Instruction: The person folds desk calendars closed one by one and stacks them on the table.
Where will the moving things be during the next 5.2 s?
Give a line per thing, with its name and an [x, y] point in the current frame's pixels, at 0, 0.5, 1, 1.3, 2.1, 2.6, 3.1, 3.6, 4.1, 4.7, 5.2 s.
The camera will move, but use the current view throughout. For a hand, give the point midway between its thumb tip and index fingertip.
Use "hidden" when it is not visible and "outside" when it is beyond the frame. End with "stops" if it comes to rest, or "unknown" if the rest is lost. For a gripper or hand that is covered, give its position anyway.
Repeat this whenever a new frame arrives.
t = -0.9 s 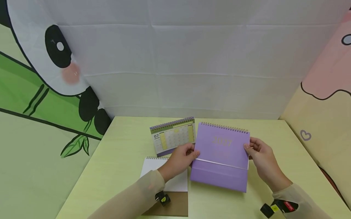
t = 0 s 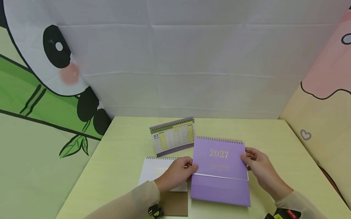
purple 2027 desk calendar: [220, 170] [218, 178] [218, 182] [217, 182] [217, 185] stops
left hand: [191, 168] [190, 178] [188, 182] [188, 182] [188, 178] [188, 173] [196, 162] [207, 171] [210, 179] [209, 181] [209, 182]
right hand: [237, 151] [234, 158] [232, 162] [231, 163] [230, 166] [231, 164] [227, 157] [213, 169] [209, 178] [208, 182] [208, 183]

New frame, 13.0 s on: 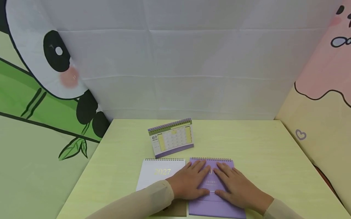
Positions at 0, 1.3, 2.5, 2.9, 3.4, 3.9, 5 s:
purple 2027 desk calendar: [214, 187] [215, 187] [217, 181] [222, 176] [224, 173] [221, 171] [214, 171]
left hand: [205, 177] [187, 172] [191, 164] [195, 158] [193, 155] [190, 153] [185, 152]
right hand: [209, 179] [225, 172] [230, 165] [236, 159] [240, 155] [242, 155] [234, 157]

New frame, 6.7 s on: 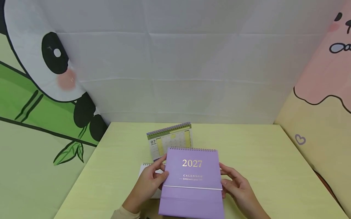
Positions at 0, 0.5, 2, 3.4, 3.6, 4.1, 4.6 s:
purple 2027 desk calendar: [192, 182] [187, 183] [176, 187] [168, 191] [167, 191] [165, 192] [163, 191]
left hand: [164, 163] [160, 163] [151, 170] [144, 174] [143, 175] [141, 176] [139, 174]
right hand: [213, 172] [208, 172] [197, 176] [187, 178] [186, 179] [183, 181] [182, 180]

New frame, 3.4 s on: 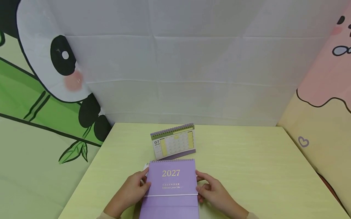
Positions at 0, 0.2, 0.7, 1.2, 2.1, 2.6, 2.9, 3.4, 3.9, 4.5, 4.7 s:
purple 2027 desk calendar: [171, 191] [170, 191] [168, 193] [166, 191] [163, 192] stops
right hand: [190, 179] [189, 179] [186, 182] [185, 181] [182, 182] stops

